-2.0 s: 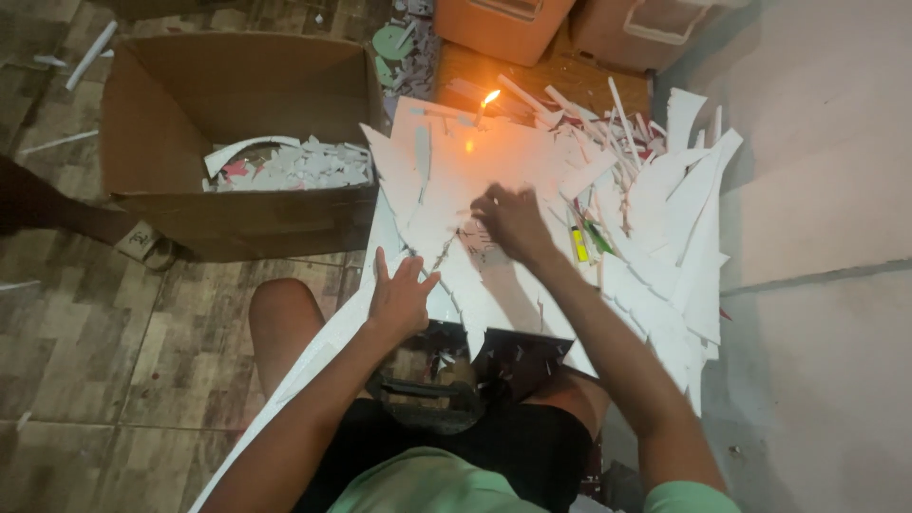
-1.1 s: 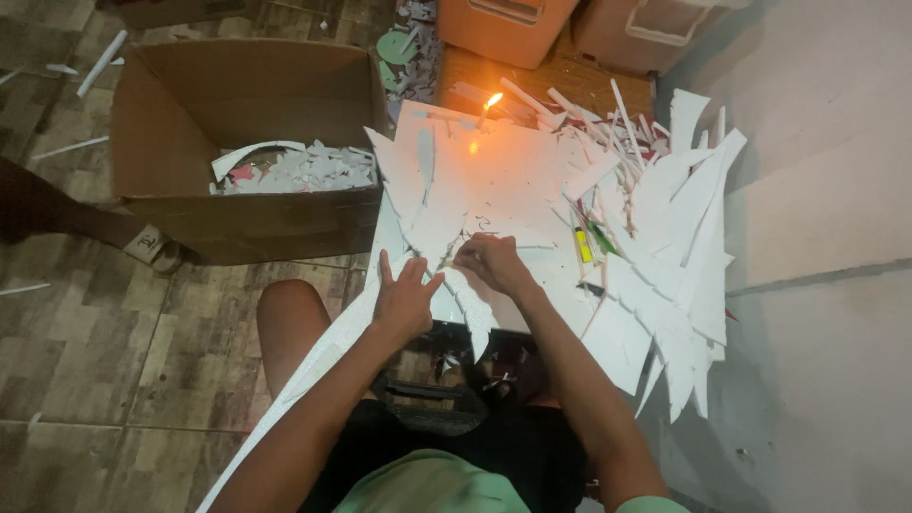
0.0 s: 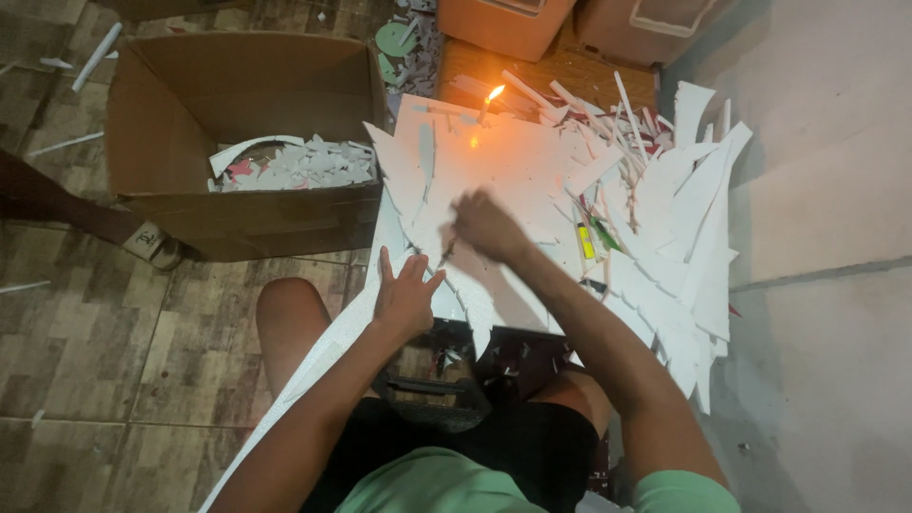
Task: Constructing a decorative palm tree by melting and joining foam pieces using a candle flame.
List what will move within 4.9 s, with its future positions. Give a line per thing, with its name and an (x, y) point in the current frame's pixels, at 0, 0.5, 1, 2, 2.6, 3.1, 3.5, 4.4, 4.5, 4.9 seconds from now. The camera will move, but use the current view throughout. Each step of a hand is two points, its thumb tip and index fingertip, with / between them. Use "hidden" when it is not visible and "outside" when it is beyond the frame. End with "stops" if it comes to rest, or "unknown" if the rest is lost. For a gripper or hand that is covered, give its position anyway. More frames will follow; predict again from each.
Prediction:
white foam palm tree: (425, 249) (428, 249) (429, 248) (435, 240) (442, 240) (465, 238) stops
thin translucent glue stick: (452, 237) (501, 244) (527, 246) (650, 259) (550, 308) hidden hidden hidden hidden hidden
left hand: (420, 303)/(439, 275) (418, 279)/(434, 262) (405, 289)/(405, 253) (424, 282)/(430, 257) (429, 274)/(422, 250) (430, 254)/(419, 258) (450, 219)/(436, 211) (448, 183)/(440, 197) (421, 186)/(419, 204) (428, 227)/(416, 232)
right hand: (461, 226)/(461, 222) (492, 250)/(500, 253) (501, 264)/(495, 275) (620, 252)/(619, 259) (543, 299)/(536, 310) (481, 254)/(484, 262) (478, 249)/(489, 269) stops

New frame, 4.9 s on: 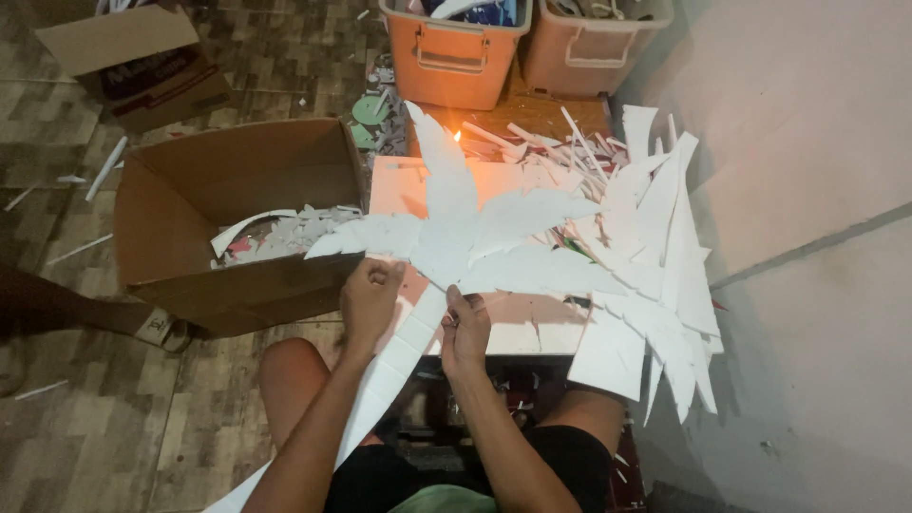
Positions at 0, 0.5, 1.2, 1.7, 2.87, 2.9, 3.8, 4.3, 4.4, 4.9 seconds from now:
white foam palm tree: (439, 274) (442, 274) (405, 276) (367, 273) (407, 280) (407, 281) (419, 266) stops
thin translucent glue stick: hidden hidden hidden (509, 281) (527, 301) stops
green utility knife: (576, 247) (576, 247) (576, 247) (576, 247) (577, 221) (579, 217) (389, 293) (381, 298) (379, 296) (369, 296)
left hand: (398, 269)/(389, 276) (384, 290)/(385, 300) (404, 289)/(398, 285) (379, 280)/(361, 287) (406, 299)/(393, 287) (407, 299)/(394, 287) (415, 294)/(401, 277) stops
right hand: (450, 286)/(464, 302) (454, 285)/(467, 304) (421, 302)/(436, 297) (518, 289)/(519, 284) (583, 235)/(588, 239) (585, 232)/(589, 236) (444, 304)/(438, 285) stops

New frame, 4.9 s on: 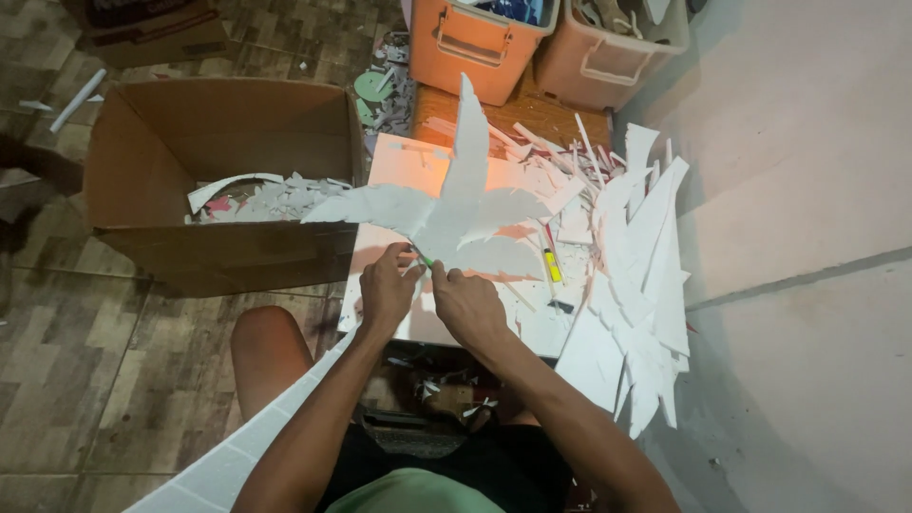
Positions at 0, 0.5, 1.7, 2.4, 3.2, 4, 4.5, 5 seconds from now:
green utility knife: (426, 261) (427, 262) (432, 262) (435, 269) (431, 267) (438, 269) (440, 266) (445, 271)
left hand: (420, 270)/(409, 250) (412, 256)/(410, 252) (414, 253)/(411, 252) (415, 258)/(407, 255) (416, 263)/(412, 259) (429, 281)/(420, 270) (431, 277)/(422, 267) (432, 276)/(415, 258)
right hand: (452, 290)/(443, 266) (450, 286)/(443, 269) (447, 285)/(444, 271) (454, 290)/(450, 280) (452, 284)/(453, 282) (462, 281)/(455, 275) (466, 275)/(463, 281) (474, 289)/(459, 273)

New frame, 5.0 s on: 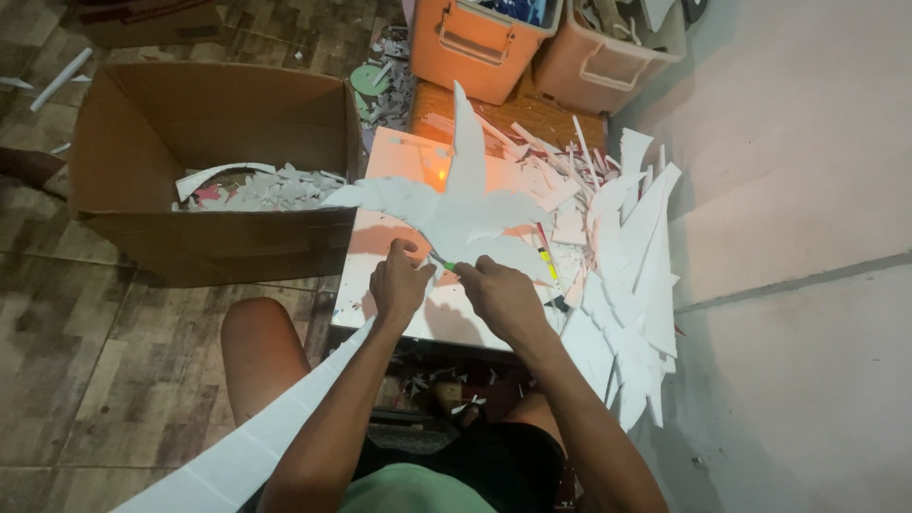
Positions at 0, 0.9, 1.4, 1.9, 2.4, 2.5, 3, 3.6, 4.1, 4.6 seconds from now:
white foam palm tree: (439, 245) (419, 259) (401, 251) (400, 255) (398, 251) (401, 251) (404, 243) (405, 242) (413, 244) (416, 244)
green utility knife: (446, 264) (659, 356) (597, 308) (564, 282) (544, 266) (546, 262) (557, 257) (557, 267) stops
left hand: (431, 269)/(414, 250) (403, 276)/(401, 268) (397, 268)/(387, 264) (398, 265)/(381, 263) (404, 270)/(389, 262) (405, 268)/(389, 259) (408, 260)/(389, 250) (410, 258)/(395, 251) (415, 260)/(400, 252) (420, 261)/(403, 253)
right hand: (473, 282)/(459, 266) (620, 356)/(621, 380) unknown

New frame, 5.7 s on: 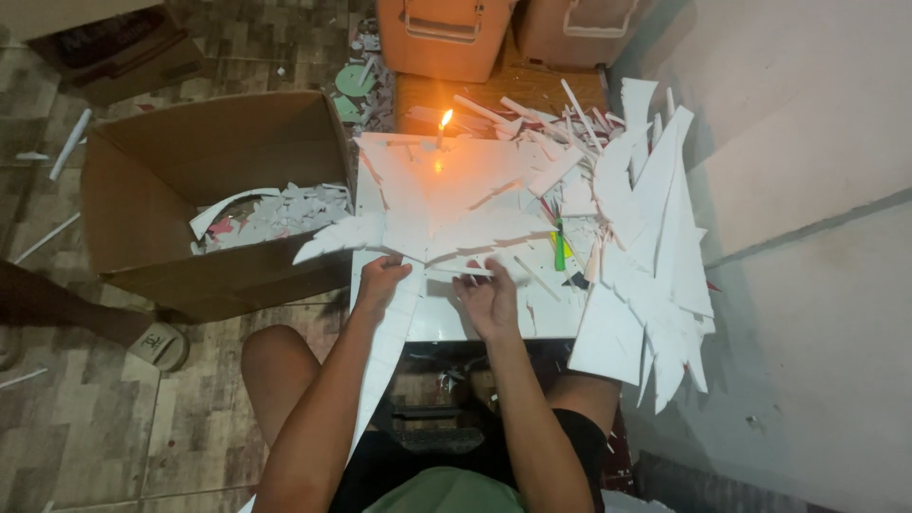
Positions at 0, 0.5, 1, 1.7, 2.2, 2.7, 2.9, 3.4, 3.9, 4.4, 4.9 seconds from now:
white foam palm tree: (409, 252) (409, 233) (412, 231) (413, 232) (417, 232) (413, 229) (413, 230) (427, 238) (432, 247) (436, 251) (439, 238)
serrated white foam leaf: (465, 271) (481, 256) (468, 261) (470, 270) (473, 267) (488, 263) (483, 264) (402, 211) (385, 238) (386, 235) (306, 186)
left hand: (411, 264)/(401, 259) (411, 251)/(402, 240) (411, 250)/(406, 232) (414, 250)/(410, 238) (416, 249)/(411, 237) (412, 246)/(407, 233) (412, 246)/(409, 233) (423, 268)/(417, 233) (417, 245)/(409, 259) (417, 250)/(411, 263) (334, 205)/(332, 208)
right hand: (494, 253)/(484, 263) (469, 265)/(480, 248) (458, 268)/(468, 255) (460, 276)/(471, 265) (463, 273)/(475, 261) (470, 266)/(477, 265) (467, 266)/(475, 272) (445, 230)/(456, 213) (466, 230)/(466, 227) (462, 242)/(464, 255) (462, 244)/(461, 249)

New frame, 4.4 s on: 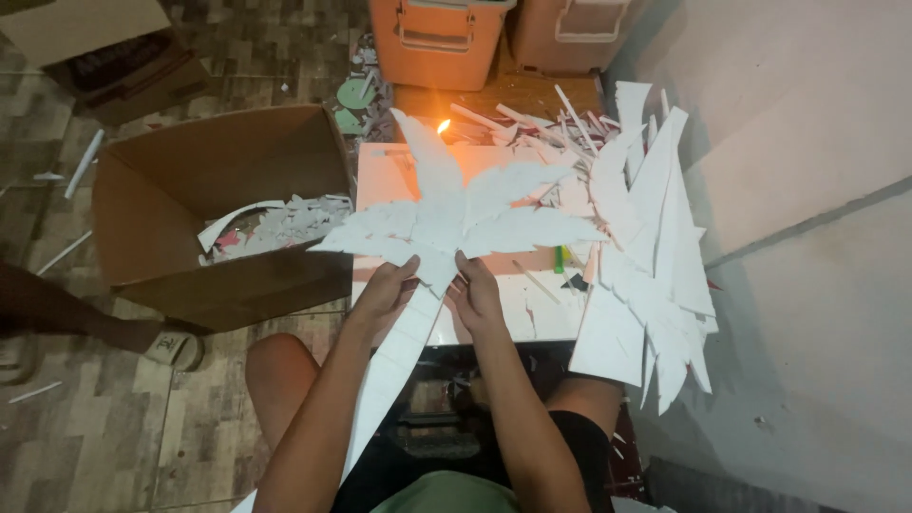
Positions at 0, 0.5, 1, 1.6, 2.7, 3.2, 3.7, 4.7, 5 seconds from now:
white foam palm tree: (436, 259) (438, 247) (443, 245) (438, 249) (446, 236) (448, 229) (442, 230) (453, 223) (454, 225)
serrated white foam leaf: (385, 245) (304, 200) (330, 126) (349, 145) (358, 253) (370, 248) (359, 247) stops
left hand: (416, 260)/(412, 273) (334, 217)/(333, 221) (355, 141)/(347, 150) (375, 161)/(379, 169) (382, 260)/(380, 267) (395, 253)/(401, 257) (409, 244)/(414, 254) (413, 236)/(414, 250) (413, 237)/(415, 249)
right hand: (461, 250)/(463, 263) (461, 252)/(460, 257) (467, 254)/(459, 250) (461, 259)/(459, 262) (470, 248)/(464, 247) (466, 243)/(464, 233) (460, 242)/(459, 233) (470, 240)/(471, 242) (470, 239)/(473, 242)

